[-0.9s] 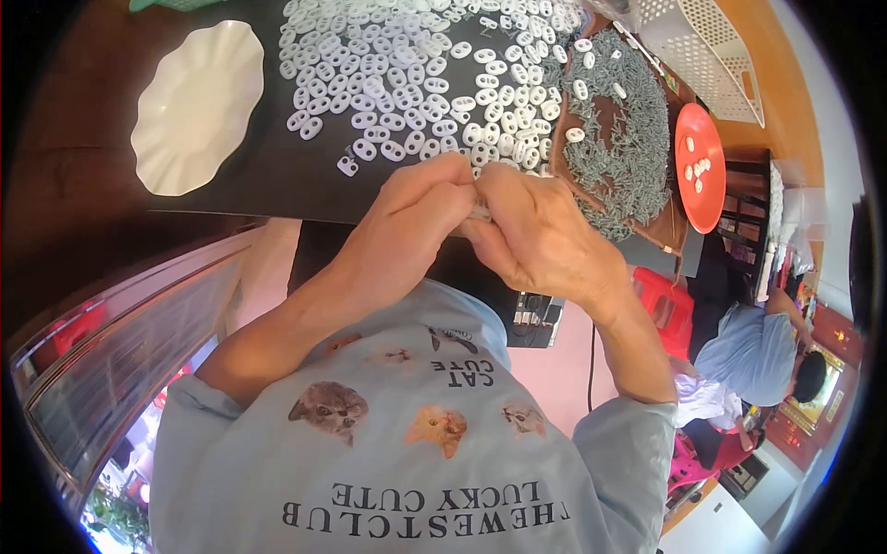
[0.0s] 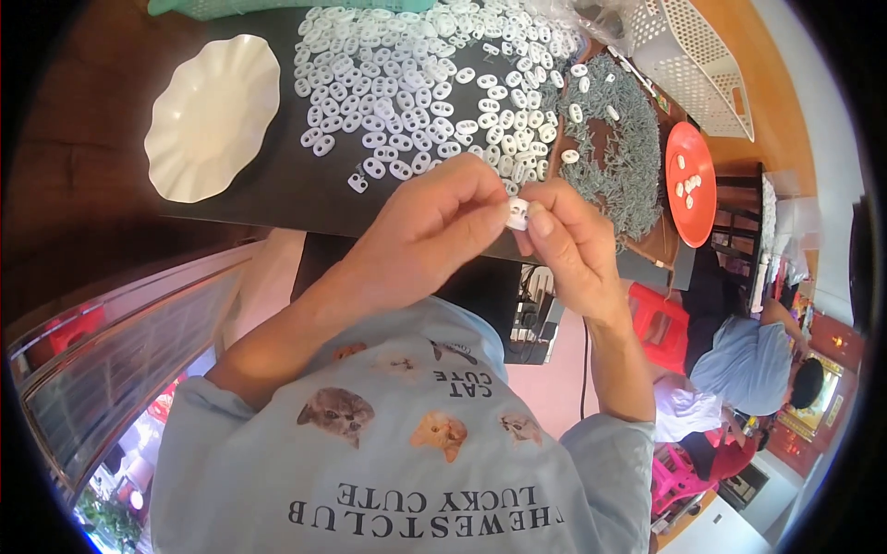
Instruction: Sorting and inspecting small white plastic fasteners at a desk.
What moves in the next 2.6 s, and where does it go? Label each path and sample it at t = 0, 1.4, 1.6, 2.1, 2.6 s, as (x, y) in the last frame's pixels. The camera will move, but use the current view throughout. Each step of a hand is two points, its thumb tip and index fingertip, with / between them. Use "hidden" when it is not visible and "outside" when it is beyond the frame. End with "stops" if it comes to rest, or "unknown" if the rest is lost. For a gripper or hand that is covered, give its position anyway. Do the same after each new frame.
left hand: (501, 218)/(500, 226) (444, 201)/(437, 197) (443, 199)/(436, 195) stops
right hand: (530, 217)/(510, 215) (497, 99)/(480, 77) (490, 87)/(479, 72) (481, 60)/(468, 50) (472, 46)/(479, 43)

